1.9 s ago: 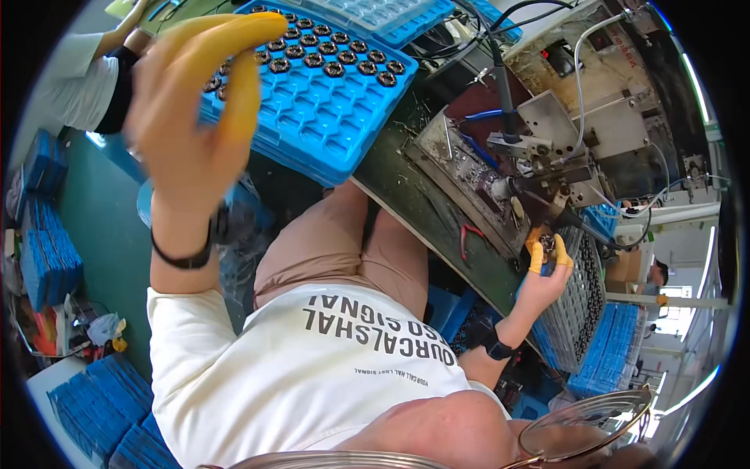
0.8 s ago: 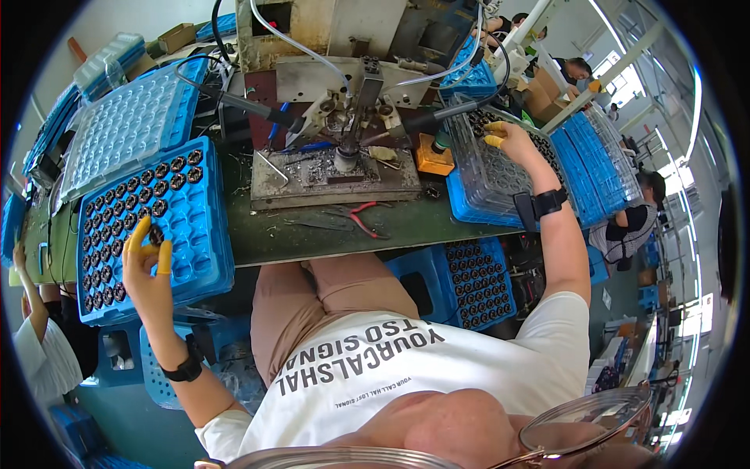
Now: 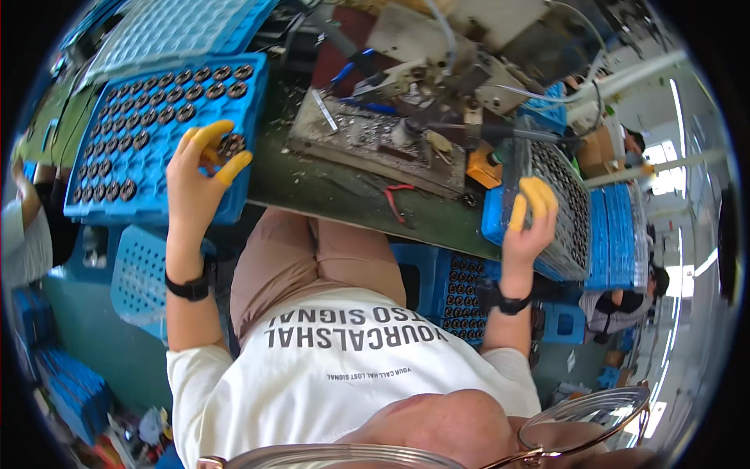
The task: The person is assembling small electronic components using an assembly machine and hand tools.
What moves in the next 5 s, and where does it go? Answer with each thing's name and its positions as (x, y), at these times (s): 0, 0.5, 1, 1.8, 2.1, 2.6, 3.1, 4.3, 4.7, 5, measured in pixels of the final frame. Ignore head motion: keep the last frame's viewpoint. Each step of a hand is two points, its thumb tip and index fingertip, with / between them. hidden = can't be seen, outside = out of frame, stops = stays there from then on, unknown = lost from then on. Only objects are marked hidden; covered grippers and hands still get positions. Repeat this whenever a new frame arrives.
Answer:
black ring component with copper coils: (412, 124) (412, 124) (413, 121) (458, 145) (461, 194) (458, 195) (458, 197) (479, 160) (481, 162) (526, 176)
black ring component with copper coils: (232, 147) (234, 147) (236, 150) (270, 128) (416, 119) (413, 118) (409, 120) (414, 124) stops
black ring component with copper coils: (128, 190) (128, 190) (128, 190) (128, 190) (128, 190) (128, 190) (128, 190) (128, 190) (103, 201) (114, 192)
left hand: (243, 157)/(231, 125) (246, 160)/(233, 130) (248, 161)/(234, 133) (285, 142)/(272, 109) (430, 140)/(424, 109) (426, 140)/(419, 110) (419, 141)/(415, 111) (345, 142)/(345, 100) (131, 190)/(123, 177) (131, 184)/(121, 176)
right hand: (520, 194)/(524, 181) (438, 193)/(454, 174) (413, 135)/(430, 116) (445, 150)/(467, 136) (453, 192)/(472, 181) (449, 197)/(469, 186) (445, 200)/(464, 188) (472, 162)/(491, 152) (472, 163)/(488, 153) (515, 177)/(528, 161)

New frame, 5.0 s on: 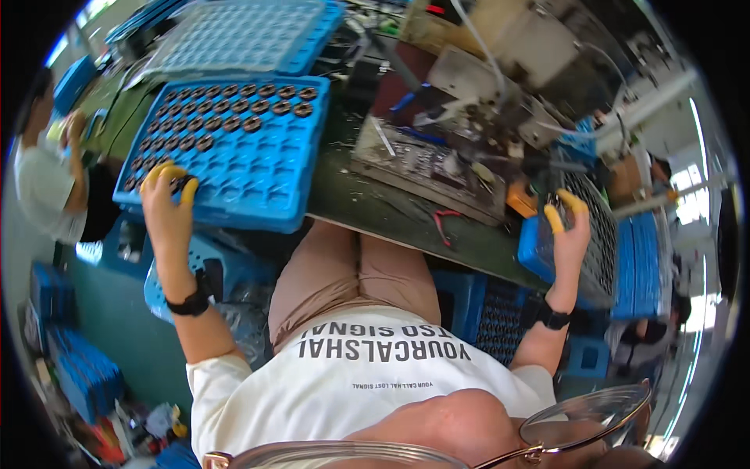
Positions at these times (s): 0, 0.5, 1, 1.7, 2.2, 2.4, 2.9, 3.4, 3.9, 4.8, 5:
black ring component with copper coils: (559, 205) (579, 202) hidden hidden hidden hidden hidden hidden hidden hidden hidden
black ring component with copper coils: (459, 152) (459, 152) (459, 152) (459, 152) (459, 152) (459, 152) (466, 155) (494, 223) (481, 227) (523, 194) (522, 191)
black ring component with copper coils: (179, 183) (261, 153) (256, 152) (247, 150) (255, 153) (253, 153) (251, 155) (441, 148) (457, 155) stops
left hand: (190, 181)/(180, 171) (260, 152)/(261, 136) (262, 161)/(253, 134) (259, 160)/(245, 136) (265, 164)/(251, 139) (264, 163)/(249, 139) (261, 164)/(246, 139) (438, 163)/(440, 132) (463, 171)/(458, 145) (399, 177)/(405, 137) (246, 163)/(237, 138)
right hand: (549, 207)/(561, 192) (574, 205)/(582, 198) (578, 198)/(585, 188) (468, 220)/(477, 204) (468, 220)/(475, 205) (468, 220)/(476, 206) (456, 165)/(476, 147) (476, 227)/(501, 217) (463, 234)/(486, 222) (513, 192)/(531, 184) (515, 188)/(535, 181)

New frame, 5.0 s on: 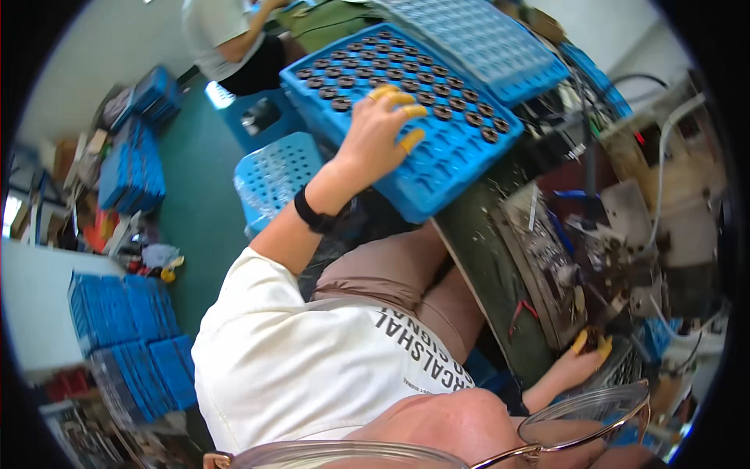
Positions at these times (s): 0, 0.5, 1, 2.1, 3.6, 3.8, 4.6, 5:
black ring component with copper coils: (592, 340) (604, 373) (614, 411) hidden hidden hidden hidden hidden
black ring component with copper coils: (579, 274) (579, 274) (579, 274) (579, 274) (586, 281) (573, 331) (540, 343) (580, 347)
black ring component with copper coils: (341, 104) (331, 70) (487, 171) (477, 173) (473, 188) (504, 206) (571, 267) (569, 261)
left hand: (421, 139)/(429, 115) (362, 102)/(355, 92) (479, 185)/(502, 161) (473, 186)/(489, 163) (472, 204)/(488, 180) (502, 223)/(522, 200) (570, 287)/(586, 265) (570, 284)/(588, 275)
right hand: (588, 333)/(606, 341) (601, 334)/(615, 339) (611, 397)/(630, 396) (617, 387)/(629, 384) (574, 281)/(596, 281) (560, 322)/(584, 327) (528, 337)/(554, 343) (571, 340)/(591, 344)

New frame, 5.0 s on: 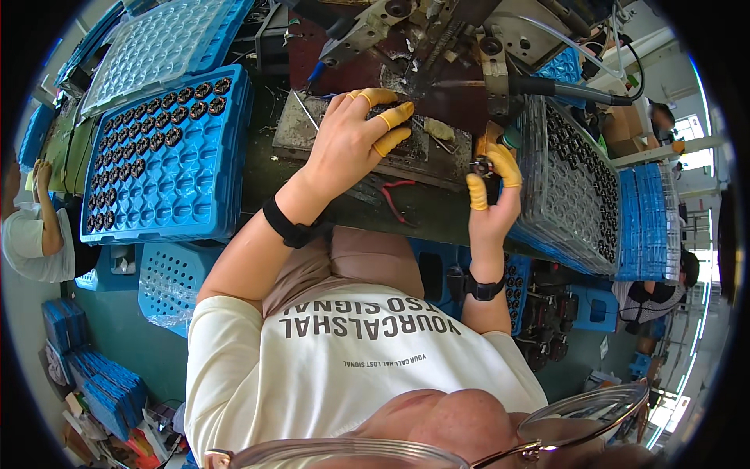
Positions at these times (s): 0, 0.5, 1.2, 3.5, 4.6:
black ring component with copper coils: (482, 168) (410, 145) (405, 147) (595, 178) hidden
black ring component with copper coils: (110, 197) (110, 197) (110, 197) (123, 182) (203, 154)
left hand: (403, 131)/(410, 106) (395, 134)/(406, 109) (381, 131)/(382, 96) (128, 186)/(116, 171) (210, 169)/(197, 141)
right hand: (464, 171)/(490, 154) (396, 159)/(417, 126) (392, 165)/(408, 129) (582, 179)/(599, 169) (525, 190)/(537, 177)

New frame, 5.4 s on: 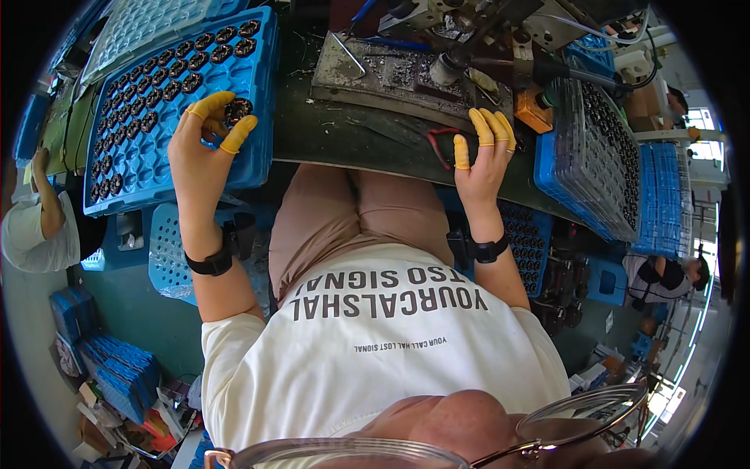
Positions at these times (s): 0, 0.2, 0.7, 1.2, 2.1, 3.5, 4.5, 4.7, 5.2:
black ring component with copper coils: (455, 60) (455, 60) (455, 60) (455, 60) (534, 122) (534, 117) (540, 110) (563, 125) (627, 159)
black ring component with copper coils: (238, 111) (238, 112) (242, 113) (239, 112) (435, 51) (447, 61) (453, 63) stops
left hand: (247, 119)/(230, 96) (249, 121)/(231, 97) (253, 123)/(235, 99) (250, 121)/(232, 95) (428, 68)/(424, 32) (447, 80)/(445, 48) (123, 172)/(109, 168) (131, 168)/(116, 165) (113, 169)/(105, 164)
right hand: (456, 136)/(474, 111) (454, 137)/(472, 112) (455, 137)/(472, 112) (464, 113)/(486, 88) (505, 137)/(525, 104) (513, 123)/(536, 109) (533, 111)/(549, 98) (554, 125)/(569, 110) (620, 155)/(627, 150)

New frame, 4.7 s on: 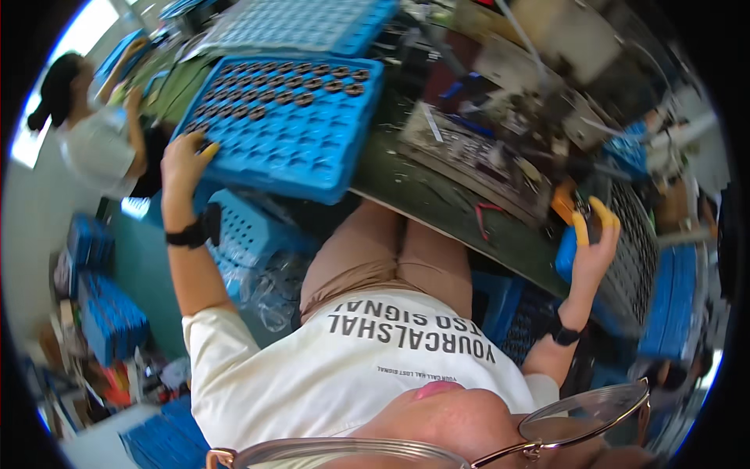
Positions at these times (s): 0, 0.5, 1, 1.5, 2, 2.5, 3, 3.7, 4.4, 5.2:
black ring component with copper coils: (584, 211) (643, 252) hidden hidden hidden hidden hidden hidden hidden hidden
black ring component with copper coils: (506, 150) (506, 150) (506, 150) (506, 150) (506, 150) (506, 150) (508, 144) (516, 218) (556, 192) (608, 209)
black ring component with copper coils: (202, 144) (187, 147) (240, 138) (344, 149) (345, 150) (340, 149) (341, 148) (499, 142) stops
left hand: (214, 146)/(200, 137) (198, 139)/(192, 130) (244, 152)/(235, 124) (360, 164)/(351, 137) (358, 162)/(348, 134) (346, 164)/(338, 134) (342, 160)/(339, 131) (501, 159)/(498, 129) (488, 173)/(494, 116) (185, 152)/(176, 145)
right hand: (578, 213)/(593, 200) (639, 250)/(647, 246) (638, 224)/(645, 216) (489, 205)/(495, 191) (489, 202)/(493, 189) (480, 205)/(486, 192) (493, 155)/(515, 139) (498, 226)/(521, 214) (545, 196)/(567, 187) (597, 212)/(613, 205)

